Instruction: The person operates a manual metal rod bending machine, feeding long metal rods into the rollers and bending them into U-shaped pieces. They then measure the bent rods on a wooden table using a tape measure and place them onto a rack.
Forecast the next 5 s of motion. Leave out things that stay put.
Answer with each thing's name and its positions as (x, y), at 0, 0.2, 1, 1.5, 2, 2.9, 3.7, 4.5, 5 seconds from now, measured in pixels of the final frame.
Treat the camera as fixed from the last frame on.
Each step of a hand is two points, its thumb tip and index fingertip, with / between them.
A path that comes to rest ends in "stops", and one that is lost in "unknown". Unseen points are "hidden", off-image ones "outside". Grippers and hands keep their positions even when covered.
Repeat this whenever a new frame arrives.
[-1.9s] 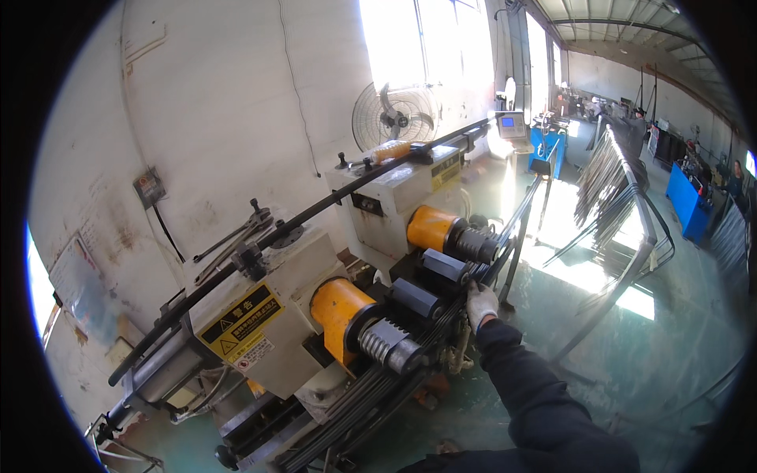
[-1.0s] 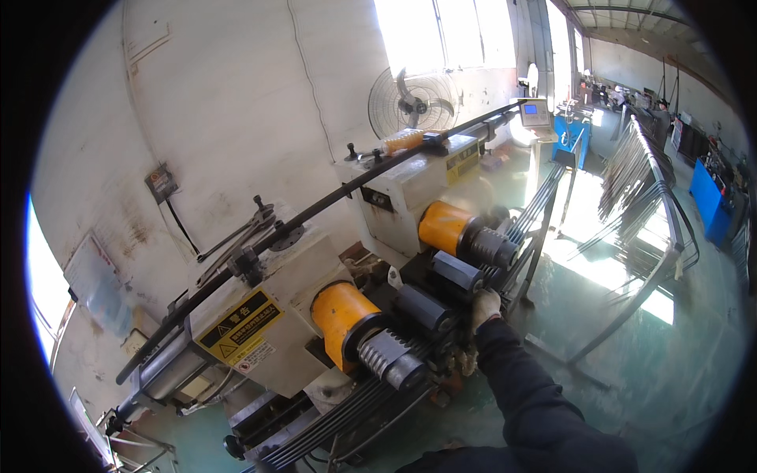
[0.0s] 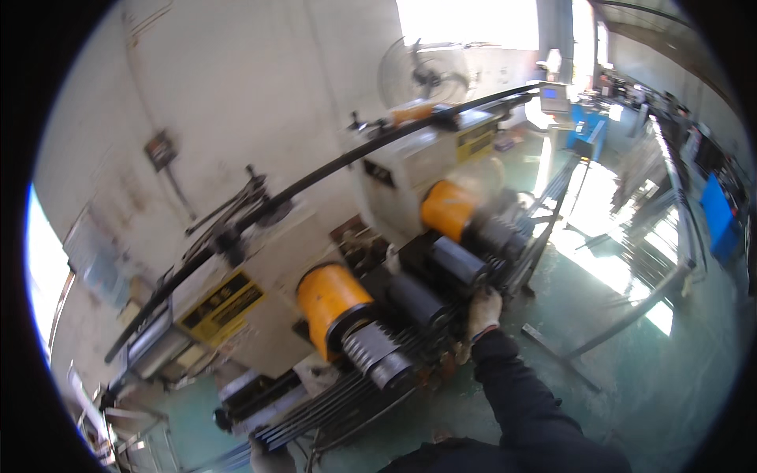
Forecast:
bundle of black metal rods: (435, 331) (436, 332) (405, 340) (428, 334) (473, 302) (441, 316) (441, 316) (441, 316) (452, 295)
left hand: (248, 440)/(255, 429) (267, 438)/(277, 428) outside outside outside outside outside/(320, 471) (227, 465)/(221, 459) (122, 423)/(119, 407)
right hand: (469, 284)/(460, 285) (473, 299)/(474, 292) (499, 425)/(507, 422) (500, 433)/(502, 428) (487, 445)/(484, 449) (465, 405)/(469, 412) (507, 416)/(512, 421) (532, 228)/(536, 216) (515, 194)/(529, 167)

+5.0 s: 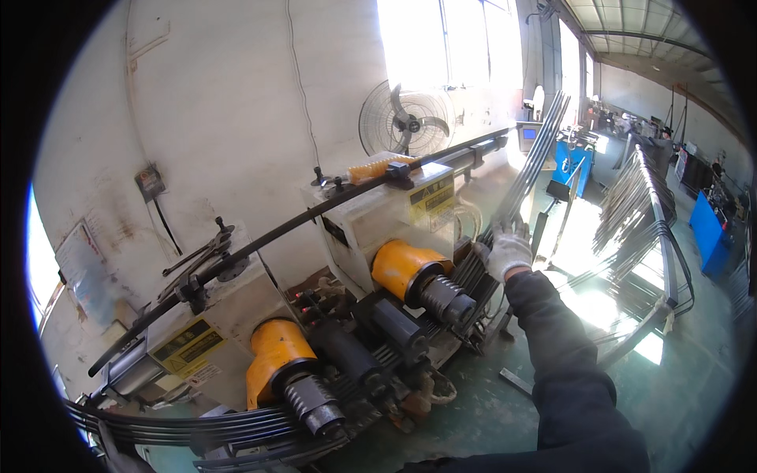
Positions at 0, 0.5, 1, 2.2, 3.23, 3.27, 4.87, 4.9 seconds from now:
bundle of black metal rods: (393, 352) (387, 362) (390, 361) (391, 359) (391, 365) (392, 365) outside outside
left hand: (101, 422)/(100, 409) (88, 307)/(83, 287) (171, 262)/(164, 235) (149, 198)/(144, 184) (154, 275)/(148, 260) (154, 275)/(148, 261) unknown
right hand: (481, 243)/(499, 213) (486, 134)/(502, 97) (421, 87)/(423, 97) (418, 82)/(421, 93) (436, 112)/(440, 127) (435, 112)/(440, 127) (425, 408)/(418, 381) (415, 433)/(406, 406)

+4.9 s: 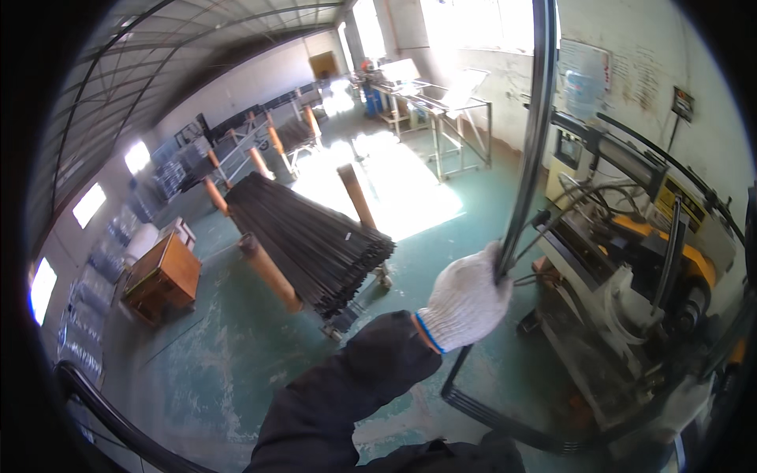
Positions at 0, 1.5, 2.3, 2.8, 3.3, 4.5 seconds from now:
bundle of black metal rods: (544, 440) (179, 310) (206, 246) (227, 240) (250, 235) (254, 247)
left hand: (511, 275)/(502, 258) (133, 292)/(131, 289) (203, 208)/(204, 207) (253, 191)/(256, 191) (282, 196)/(284, 195) (254, 237)/(256, 237)
right hand: (702, 363)/(707, 357) (204, 236)/(210, 237) (253, 192)/(258, 195) (292, 203)/(295, 208) (319, 210)/(323, 215) (287, 238)/(289, 242)

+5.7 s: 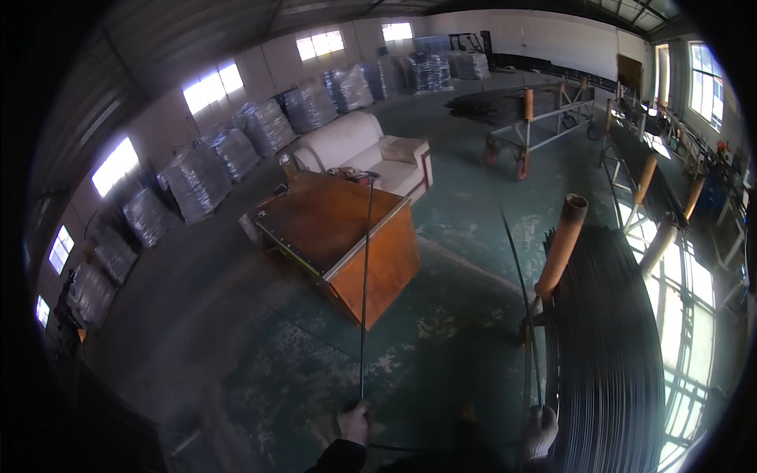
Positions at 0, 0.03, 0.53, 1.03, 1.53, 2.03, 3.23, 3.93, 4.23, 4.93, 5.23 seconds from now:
single U-shaped black metal rod: (528, 310) (515, 297) (399, 225) (351, 197) (343, 192) (338, 192) (303, 176) (323, 184) (337, 190) stops
left hand: (364, 404)/(367, 409) (360, 398)/(363, 403) (343, 347)/(340, 347) (328, 295)/(326, 294) (321, 271)/(314, 273) (343, 263)/(343, 262) (315, 176)/(319, 179) (287, 225)/(288, 226) (313, 261)/(310, 265) (340, 262)/(339, 262) (340, 264)/(341, 265)
right hand: (536, 413)/(532, 415) (531, 396)/(528, 398) (461, 269)/(459, 278) (405, 220)/(406, 228) (381, 210)/(384, 212) (387, 218)/(387, 212) (337, 192)/(336, 193) (361, 215)/(362, 220) (382, 215)/(383, 218) stops

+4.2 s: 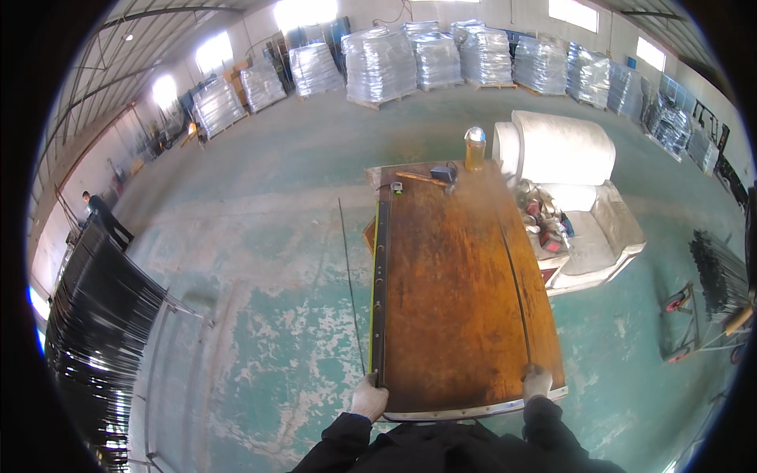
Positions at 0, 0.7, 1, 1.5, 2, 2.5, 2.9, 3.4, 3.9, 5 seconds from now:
left hand: (382, 387)/(379, 377) (413, 410)/(414, 407) (410, 413)/(413, 409) (410, 414)/(411, 409) (410, 416)/(411, 411) (410, 416)/(411, 411) (410, 414)/(410, 409) (372, 401)/(377, 398) (288, 365)/(292, 364) (354, 196)/(362, 186)
right hand: (530, 367)/(529, 367) (529, 377)/(533, 367) (529, 377)/(533, 370) (529, 386)/(535, 377) (492, 414)/(495, 404) (488, 413)/(489, 403) (487, 415)/(489, 404) (442, 418)/(454, 410) (442, 403)/(453, 407) (386, 188)/(400, 186)

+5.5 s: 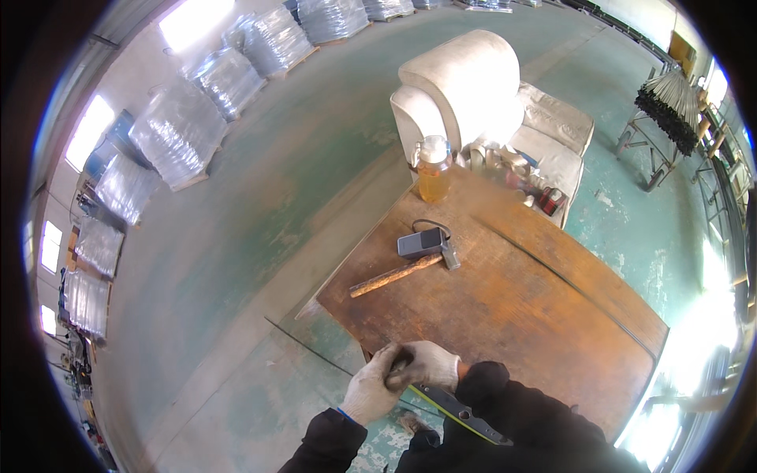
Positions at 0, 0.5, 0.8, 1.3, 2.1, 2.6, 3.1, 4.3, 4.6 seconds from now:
tape measure: (399, 361) (399, 361) (344, 380) (336, 410) (340, 415) (347, 419) (360, 423) (332, 396) (335, 396)
small gray and black box-shaped device with strap: (421, 242) (421, 242) (421, 242) (421, 242) (382, 224) (425, 260) (428, 214) (434, 219) (434, 219)
hammer with wooden handle: (405, 272) (405, 272) (405, 272) (376, 249) stops
left hand: (401, 376)/(394, 347) (413, 367)/(401, 356) (358, 383)/(353, 382) (349, 414)/(347, 411) (355, 412)/(349, 408) (360, 418)/(357, 414) (372, 425)/(368, 418) (345, 398)/(338, 400) (348, 397)/(342, 396)
right hand: (394, 378)/(388, 367) (410, 356)/(411, 349) (459, 273)/(463, 272) (418, 240)/(427, 243) (391, 217)/(387, 210) (426, 274)/(438, 250) (431, 231)/(443, 211) (497, 264)/(515, 239) (499, 263)/(518, 239)

